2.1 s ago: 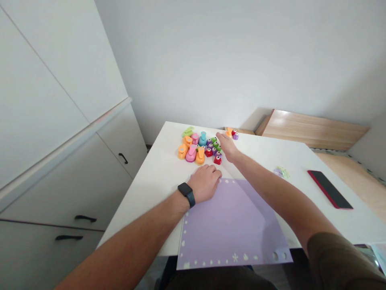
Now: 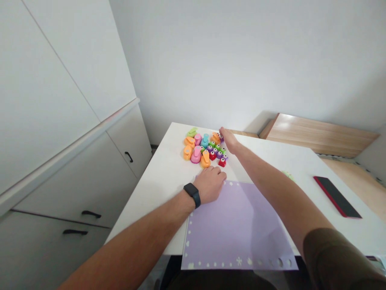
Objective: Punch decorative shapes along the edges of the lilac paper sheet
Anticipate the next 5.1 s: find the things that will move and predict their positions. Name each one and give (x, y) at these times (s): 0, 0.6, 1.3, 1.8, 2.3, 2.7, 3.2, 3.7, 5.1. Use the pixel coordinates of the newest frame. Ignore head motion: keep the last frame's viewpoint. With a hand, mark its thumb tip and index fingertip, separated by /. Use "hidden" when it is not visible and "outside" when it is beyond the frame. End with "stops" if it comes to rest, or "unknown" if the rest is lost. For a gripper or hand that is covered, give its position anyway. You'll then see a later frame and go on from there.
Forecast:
left hand: (224, 182)/(224, 182) (224, 181)/(224, 182) (224, 182)/(225, 181) (224, 181)/(225, 181) (224, 182)/(225, 181) (225, 181)/(226, 181) (219, 167)/(219, 168) (222, 174)/(221, 173) (227, 188)/(225, 180)
right hand: (221, 127)/(218, 134) (223, 128)/(218, 132) (226, 138)/(219, 139) (232, 151)/(227, 152) (227, 152)/(223, 155) (225, 159)/(224, 158) (239, 167)/(236, 166) (261, 187)/(259, 181) (257, 174)/(256, 176)

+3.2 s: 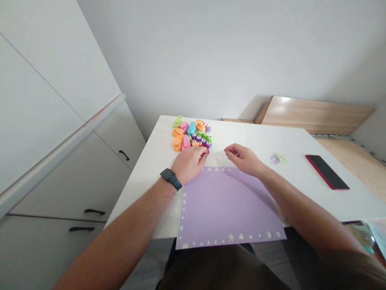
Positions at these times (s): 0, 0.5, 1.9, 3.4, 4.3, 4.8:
left hand: (206, 155)/(208, 156) (210, 161)/(210, 160) (217, 175)/(215, 167) stops
right hand: (227, 153)/(225, 153) (251, 170)/(249, 165) (247, 158)/(246, 161) (241, 169)/(241, 166) stops

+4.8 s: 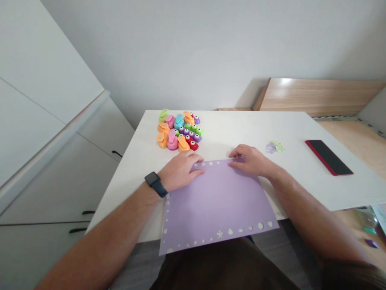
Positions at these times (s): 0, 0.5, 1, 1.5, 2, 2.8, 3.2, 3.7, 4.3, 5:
lilac paper sheet: (215, 199) (216, 199) (215, 198) (215, 199) (215, 199) (212, 202) (211, 206) (210, 206) (210, 203) (209, 203)
small red craft punch: (194, 145) (194, 145) (194, 145) (194, 145) (194, 145) (194, 145) (194, 145) (201, 142) (223, 147) (221, 157)
left hand: (204, 171)/(204, 163) (204, 171)/(203, 163) (204, 171)/(202, 163) (204, 171)/(203, 163) (203, 171)/(203, 163) (200, 163)/(200, 167) stops
right hand: (232, 164)/(231, 159) (238, 163)/(237, 155) (245, 162)/(244, 155) (246, 161)/(243, 155) (245, 160)/(244, 159) (242, 144)/(242, 149) (200, 148)/(203, 146) (201, 145)/(203, 143) (223, 151)/(224, 144) (221, 163)/(214, 153)

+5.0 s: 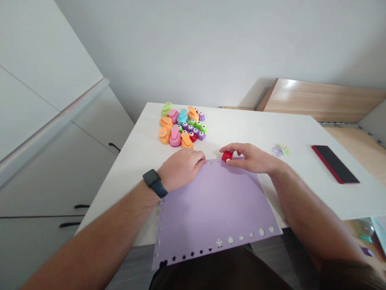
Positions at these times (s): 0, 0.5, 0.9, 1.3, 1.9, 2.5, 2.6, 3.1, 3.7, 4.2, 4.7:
right hand: (228, 163)/(220, 152) (227, 165)/(218, 160) (227, 169)/(219, 158) (227, 169)/(220, 161) (226, 169)/(221, 160) (226, 169)/(220, 161) (226, 168)/(221, 161) (227, 169)/(221, 161) (227, 169)/(221, 162) (226, 169)/(221, 162) (226, 167)/(223, 164)

